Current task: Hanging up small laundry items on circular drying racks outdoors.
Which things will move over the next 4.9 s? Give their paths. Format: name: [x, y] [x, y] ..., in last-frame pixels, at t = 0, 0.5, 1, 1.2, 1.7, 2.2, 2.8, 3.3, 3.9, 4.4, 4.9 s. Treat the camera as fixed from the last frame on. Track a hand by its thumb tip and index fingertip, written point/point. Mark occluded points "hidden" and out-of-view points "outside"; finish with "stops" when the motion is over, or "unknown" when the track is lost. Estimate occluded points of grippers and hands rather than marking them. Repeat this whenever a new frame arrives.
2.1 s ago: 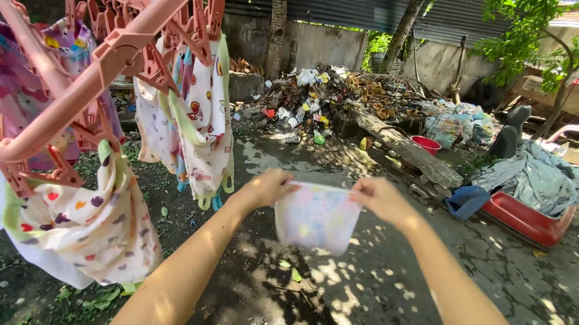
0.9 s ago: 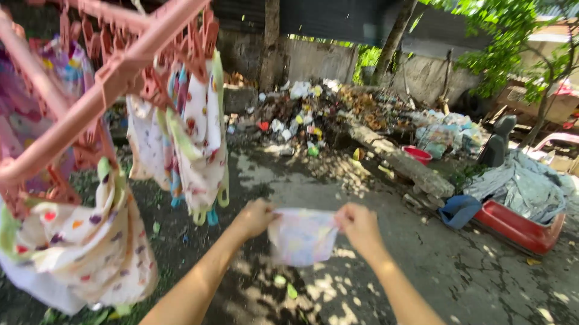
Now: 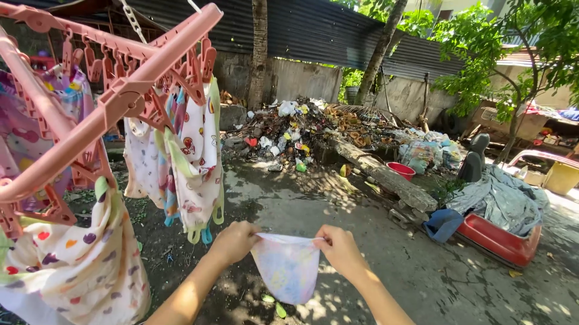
pastel tie-dye underwear: [288, 265] [291, 224] [289, 233] [302, 216] [269, 257] [232, 233] [163, 180] hidden hidden [181, 184] [155, 156]
tilted pink clip hanger: [95, 81] [95, 81] [95, 81] [95, 81] [95, 81] [95, 81] [95, 81] [95, 81] [131, 87] [149, 89] [168, 95]
left hand: [259, 238]/[259, 236] [265, 203]/[270, 196] [266, 215]/[271, 210] [264, 218]/[269, 210] [255, 265]/[260, 243] [225, 211]/[223, 213] [158, 175]/[172, 182] [177, 189]/[186, 170] [178, 166]/[191, 157] [204, 204]/[206, 190] [48, 79]/[57, 85]
right hand: [316, 239]/[318, 239] [327, 216]/[327, 215] [330, 214]/[330, 212] [327, 209]/[327, 207] [276, 246]/[277, 244] [241, 211]/[243, 207] [194, 207]/[189, 197] [124, 167]/[125, 141] [156, 151]/[151, 138] [180, 160]/[177, 158] [165, 130]/[159, 126]

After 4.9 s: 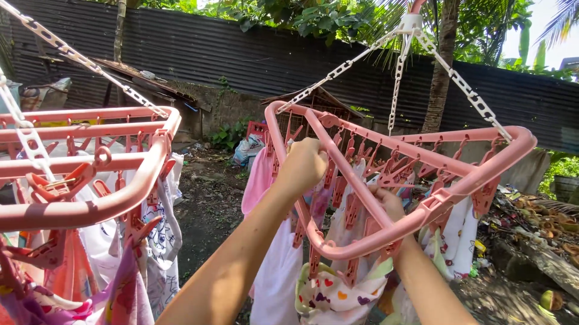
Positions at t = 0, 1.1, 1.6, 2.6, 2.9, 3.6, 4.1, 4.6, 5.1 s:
pastel tie-dye underwear: [353, 217] [370, 208] [359, 205] [352, 198] [351, 192] [351, 192] [352, 191] [351, 194] [354, 209]
tilted pink clip hanger: [385, 167] [392, 166] [373, 167] [372, 163] [373, 161] [376, 163] [380, 164] [377, 165] [371, 163]
left hand: [325, 152]/[325, 156] [340, 166]/[352, 168] [335, 170]/[352, 180] [348, 184]/[343, 187] [346, 187]/[342, 184] [342, 179]/[343, 180] [342, 181]/[346, 184] [342, 178]/[348, 175] [334, 178]/[328, 181]
right hand: [368, 196]/[362, 191] [373, 188]/[372, 187] [364, 187]/[363, 190] [381, 170]/[371, 158] [362, 168]/[356, 156] [368, 159]/[356, 157] [363, 159]/[359, 164] [360, 159]/[356, 167] [358, 211]/[358, 212]

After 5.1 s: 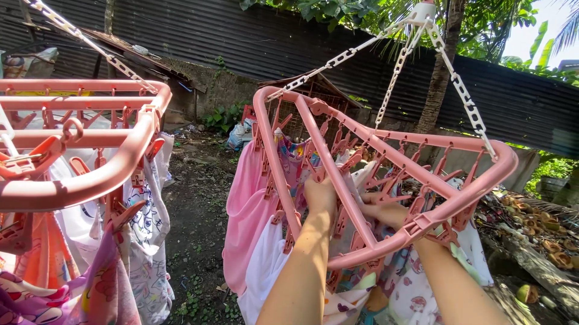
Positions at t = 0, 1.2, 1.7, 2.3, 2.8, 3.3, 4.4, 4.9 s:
pastel tie-dye underwear: [351, 203] [371, 226] [370, 226] [381, 215] [375, 218] stops
tilted pink clip hanger: [373, 155] [391, 160] [386, 156] [388, 152] [391, 156] [381, 152] stops
left hand: [334, 169]/[327, 172] [379, 155]/[386, 134] [395, 204]/[404, 197] [396, 185]/[398, 178] [389, 191]/[393, 187] [384, 198]/[388, 187] [383, 183]/[384, 179] [382, 181]/[382, 178]
right hand: [356, 205]/[355, 205] [399, 209]/[393, 199] [397, 210]/[400, 198] [412, 200]/[418, 186] [396, 205]/[401, 190] [406, 208]/[406, 191] [409, 192]/[413, 177] [402, 189]/[407, 172]

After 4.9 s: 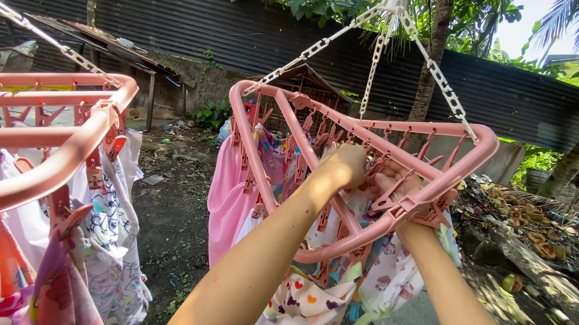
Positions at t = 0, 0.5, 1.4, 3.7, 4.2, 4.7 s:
tilted pink clip hanger: [355, 149] [351, 148] [361, 153] [399, 167] stops
level pink clip hanger: [31, 131] [31, 131] [31, 131] [31, 131] [31, 131] [105, 144]
left hand: [353, 176]/[353, 172] [367, 199]/[363, 184] [397, 190]/[377, 181] unknown
right hand: [372, 184]/[378, 167] [374, 204]/[373, 195] [394, 203]/[395, 199] unknown

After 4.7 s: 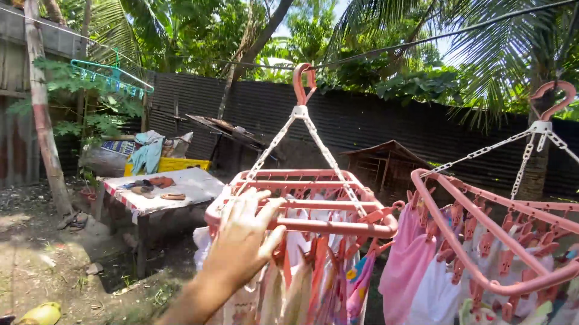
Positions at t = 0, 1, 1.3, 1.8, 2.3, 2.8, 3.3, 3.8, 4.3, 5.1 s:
tilted pink clip hanger: [511, 221] [511, 221] [511, 221] [489, 213] [502, 212] [529, 231] [548, 240] [547, 237] [547, 238] [544, 229]
level pink clip hanger: [301, 200] [280, 194] [272, 192] [301, 183] stops
loose pink clothespin: [377, 215] [348, 173] [380, 232] [497, 234] [478, 190] [441, 167] hidden hidden hidden hidden
left hand: [283, 235]/[281, 206] [259, 226]/[266, 205] [337, 245]/[340, 211] [428, 237]/[433, 212] [405, 162]/[382, 156] [417, 169]/[410, 162] [423, 178]/[414, 170] [419, 181]/[414, 182] [422, 184]/[416, 185] [430, 188]/[424, 190]

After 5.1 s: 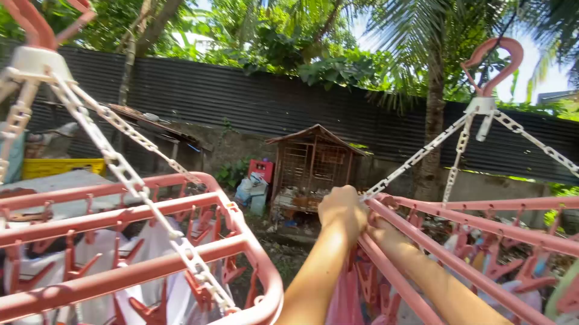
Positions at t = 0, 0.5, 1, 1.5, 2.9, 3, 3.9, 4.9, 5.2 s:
tilted pink clip hanger: [489, 244] [449, 229] [435, 208] [453, 244] stops
left hand: [361, 206]/[353, 208] [383, 206]/[370, 176] [357, 287]/[372, 221] outside outside outside outside outside outside
right hand: [366, 229]/[360, 221] [405, 267]/[390, 242] [416, 273]/[414, 234] outside outside outside outside outside outside

